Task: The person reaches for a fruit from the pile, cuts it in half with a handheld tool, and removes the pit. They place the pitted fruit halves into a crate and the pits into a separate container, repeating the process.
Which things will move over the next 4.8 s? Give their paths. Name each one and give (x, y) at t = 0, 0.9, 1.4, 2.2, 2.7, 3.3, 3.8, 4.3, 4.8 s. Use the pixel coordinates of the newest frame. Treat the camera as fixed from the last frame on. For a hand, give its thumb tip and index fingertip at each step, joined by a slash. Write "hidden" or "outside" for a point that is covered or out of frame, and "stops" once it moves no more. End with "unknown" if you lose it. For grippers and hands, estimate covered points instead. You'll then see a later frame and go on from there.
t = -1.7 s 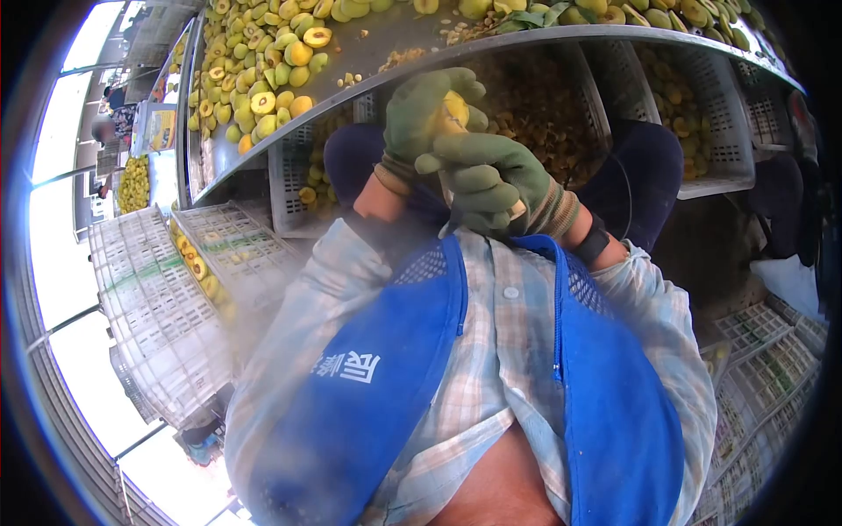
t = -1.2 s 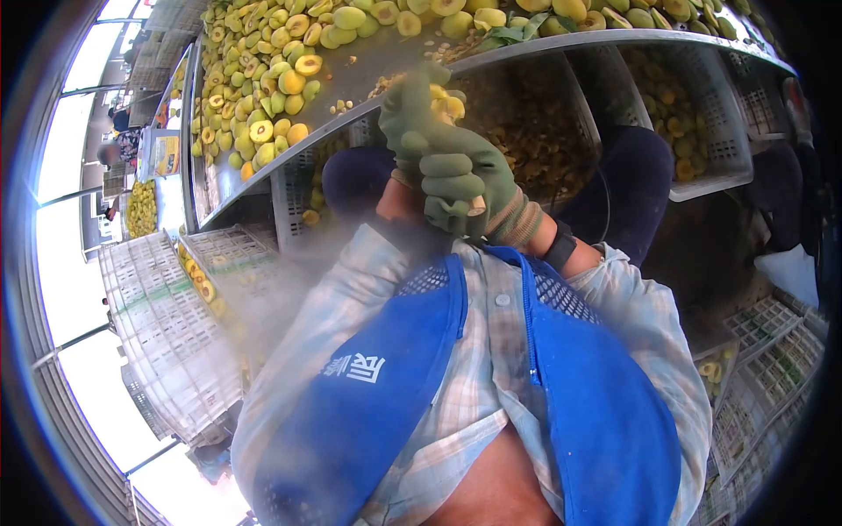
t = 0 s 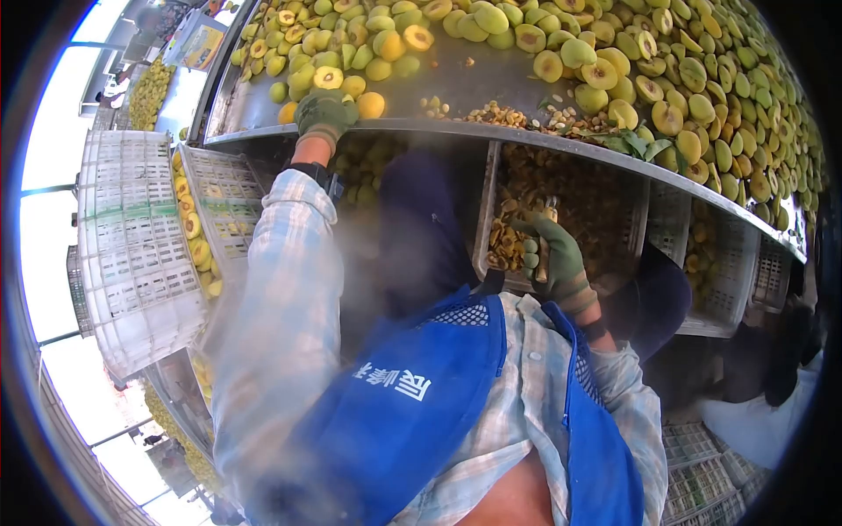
wooden-handled pitting tool: (546, 237) (568, 225) (608, 266) (571, 275) (572, 288) (554, 287) (549, 292) (549, 299) (562, 299)
green-yellow peach half: hidden (545, 224) (589, 284) (537, 203) (557, 245) (545, 248) (544, 257) (544, 257) (563, 253)
left hand: (354, 100)/(340, 98) (525, 223)/(562, 209) (574, 271)/(601, 260) (515, 160)/(564, 152) (574, 229)/(589, 201) (555, 220)/(579, 212) (560, 246)/(578, 217) (553, 234)/(574, 220) (571, 217)/(595, 213)
right hand: (541, 215)/(515, 226) (578, 191)/(531, 194) (614, 257)/(571, 244) (553, 279)/(536, 283) (555, 290)/(530, 308) (536, 298)/(519, 307) (529, 304)/(516, 313) (528, 313)/(509, 323) (541, 307)/(518, 320)

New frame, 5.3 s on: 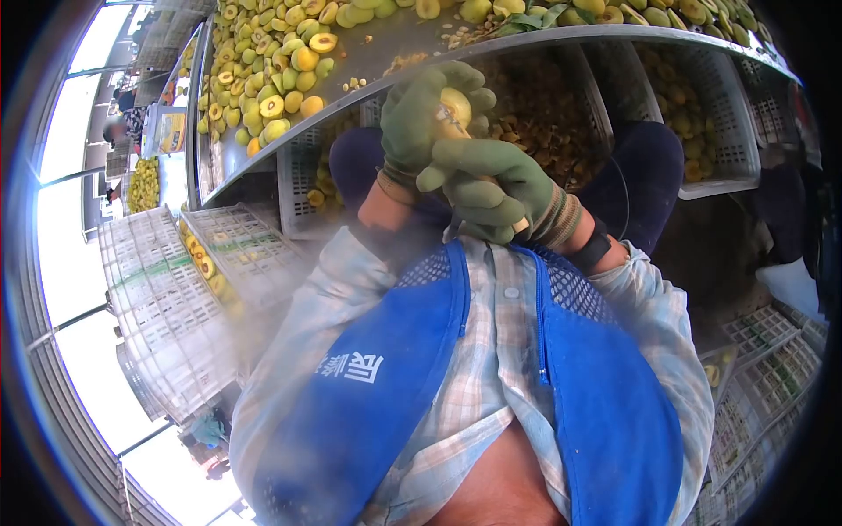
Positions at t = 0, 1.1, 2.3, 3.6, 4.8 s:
wooden-handled pitting tool: (474, 160) (482, 107) (430, 88) (459, 124) (481, 142)
green-yellow peach half: (451, 112) (333, 120) hidden hidden hidden
orange-yellow peach half: (312, 107) (312, 107) (352, 66) (423, 102) (451, 99)
left hand: (442, 79)/(468, 73) (304, 103)/(322, 91) (311, 63)/(358, 42) (393, 61)/(446, 61) (440, 71)/(465, 68)
right hand: (461, 149)/(421, 188) (470, 90)/(438, 116) (404, 102)/(416, 120) (433, 138)/(441, 160) (463, 129)/(440, 174)

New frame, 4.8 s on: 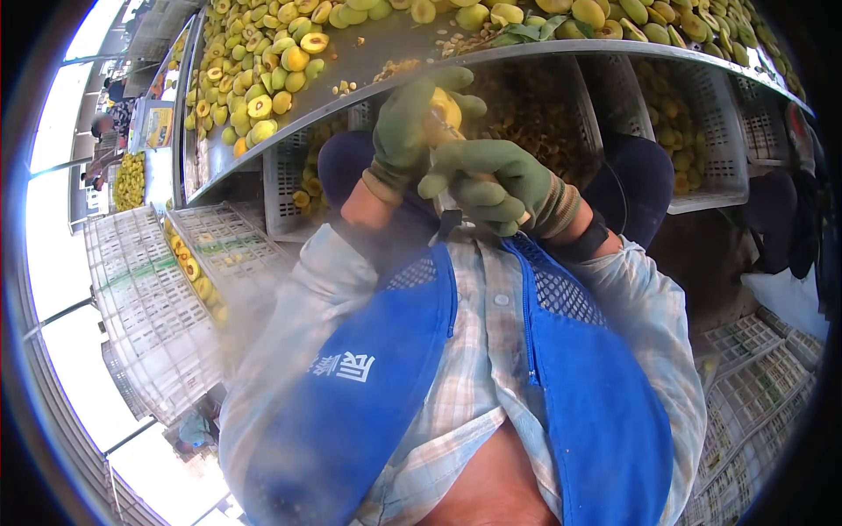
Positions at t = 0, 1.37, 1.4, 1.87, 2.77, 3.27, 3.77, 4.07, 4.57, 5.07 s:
wooden-handled pitting tool: (474, 163) (461, 133) (460, 130) (403, 122) (419, 140) (423, 144) (428, 149) (431, 153) (506, 136) (481, 125)
orange-yellow peach half: hidden hidden hidden (331, 51) (365, 106) (389, 111) (398, 117) (406, 109) (465, 84) hidden
left hand: (435, 86)/(460, 81) (327, 38)/(314, 33) (331, 38)/(317, 33) (341, 53)/(328, 52) (314, 95)/(356, 60) (340, 93)/(380, 61) (361, 86)/(401, 63) (368, 90)/(393, 57) (435, 54)/(458, 36) (297, 109)/(288, 97)
right hand: (456, 149)/(430, 194) (457, 136)/(441, 157) (456, 132)/(441, 156) (398, 158)/(393, 152) (392, 148)/(409, 170) (394, 157)/(410, 189) (404, 166)/(413, 197) (414, 150)/(411, 207) (507, 102)/(466, 150) (470, 119)/(449, 151)

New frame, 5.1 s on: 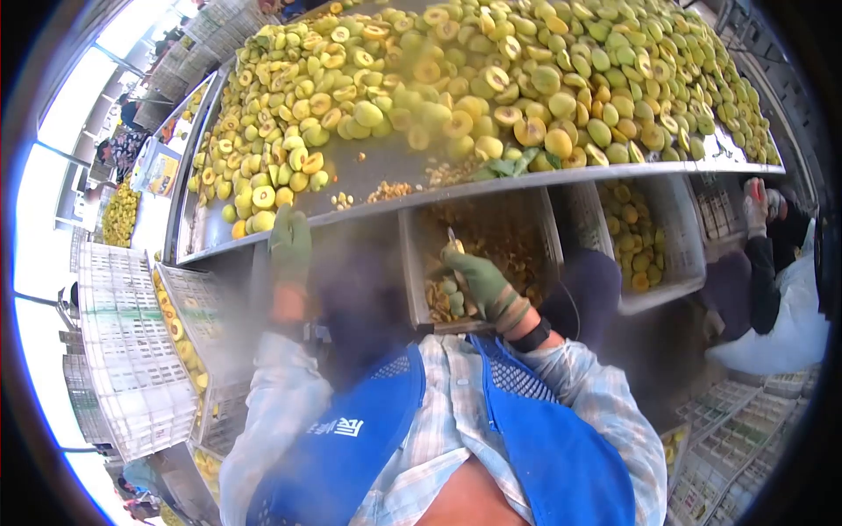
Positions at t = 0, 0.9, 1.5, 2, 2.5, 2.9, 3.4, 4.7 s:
wooden-handled pitting tool: (458, 255) (456, 227) (424, 238) (426, 270) (423, 270) (429, 275) (428, 266) (425, 262)
yellow peach half: hidden (408, 135) (401, 215) (406, 243) (400, 241) (407, 246) (411, 244) (400, 238)
left hand: (304, 215)/(297, 201) (402, 129)/(414, 115) (385, 199)/(422, 176) (409, 225)/(432, 211) (375, 208)/(418, 197) (397, 216)/(424, 205) (394, 214)/(424, 209) (379, 203)/(419, 196)
right hand: (449, 250)/(430, 275) (440, 234)/(428, 244) (399, 250)/(398, 266) (403, 283)/(406, 292) (402, 285)/(400, 305) (410, 290)/(411, 307) (412, 286)/(406, 301) (407, 268)/(405, 288)

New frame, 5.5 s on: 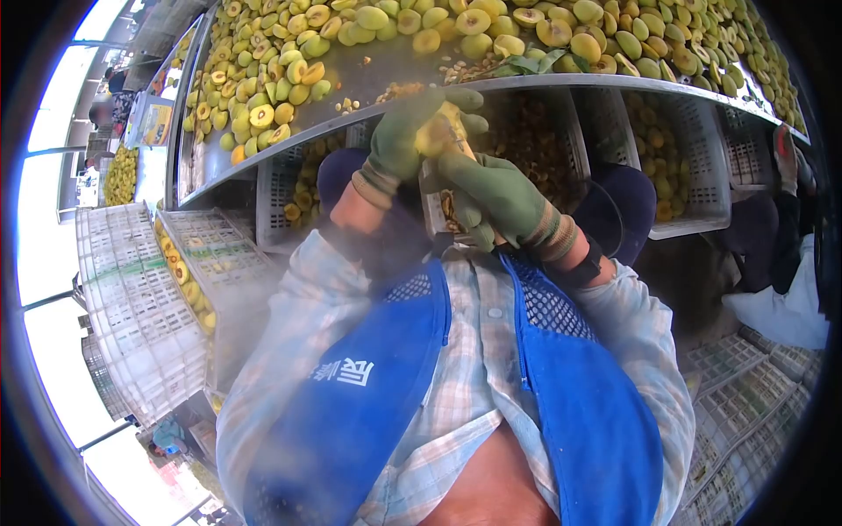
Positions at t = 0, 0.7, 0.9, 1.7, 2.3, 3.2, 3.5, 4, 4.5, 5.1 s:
wooden-handled pitting tool: (467, 160) (468, 164) (468, 161) (469, 160) (472, 163) (485, 182) (491, 167) (488, 158) (489, 151) (497, 99)
yellow peach half: (439, 131) (447, 127) (449, 125) (451, 125) (457, 127) (462, 128) (469, 111) (350, 118) hidden hidden
left hand: (430, 92)/(465, 97) (426, 98)/(456, 89) (430, 101)/(459, 91) (431, 95)/(462, 84) (442, 89)/(476, 93) (448, 91)/(480, 93) (459, 85)/(472, 82) (333, 96)/(342, 81) (429, 33)/(418, 15) (459, 52)/(476, 37)
right hand: (451, 159)/(435, 192) (451, 168)/(437, 201) (450, 167)/(435, 204) (454, 166)/(438, 199) (449, 172)/(451, 201) (474, 158)/(438, 192) (483, 131)/(456, 141) (483, 128)/(449, 150) (485, 128)/(454, 147) (478, 98)/(473, 118)

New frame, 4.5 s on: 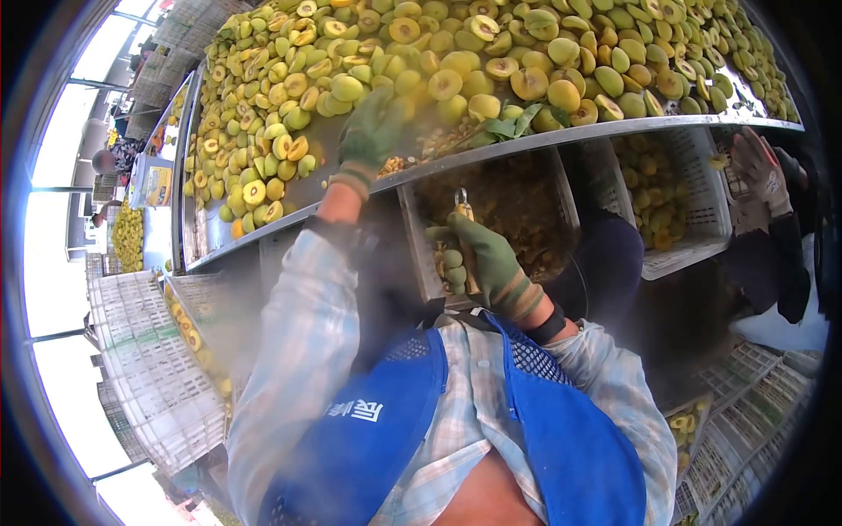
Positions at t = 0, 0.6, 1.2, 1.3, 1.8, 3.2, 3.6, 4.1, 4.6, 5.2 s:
wooden-handled pitting tool: (466, 237) (464, 194) (423, 249) (424, 257) (426, 276) (492, 276) (461, 257) (413, 246) (388, 198) (394, 256)
yellow peach half: hidden (420, 149) (403, 216) (403, 223) (407, 245) (445, 212) hidden hidden hidden hidden
orange peach half with dark pit: (297, 149) (297, 149) (297, 149) (297, 149) (297, 149) (297, 149) (297, 149) (299, 142) (341, 193) (366, 230)
left hand: (398, 110)/(386, 89) (422, 144)/(441, 118) (365, 183)/(411, 176) (366, 188)/(411, 181) (395, 217)/(423, 207) (422, 184)/(450, 175) (299, 217)/(301, 205) (310, 141)/(292, 141) (340, 208)/(325, 159) (319, 211)/(362, 180)
right hand: (459, 214)/(431, 235) (442, 200)/(442, 214) (403, 271)/(410, 258) (403, 278)/(409, 259) (410, 299)/(418, 299) (477, 257)/(452, 287) (450, 276)/(445, 280) (397, 256)/(405, 271) (367, 210)/(373, 221) (373, 270)/(379, 286)

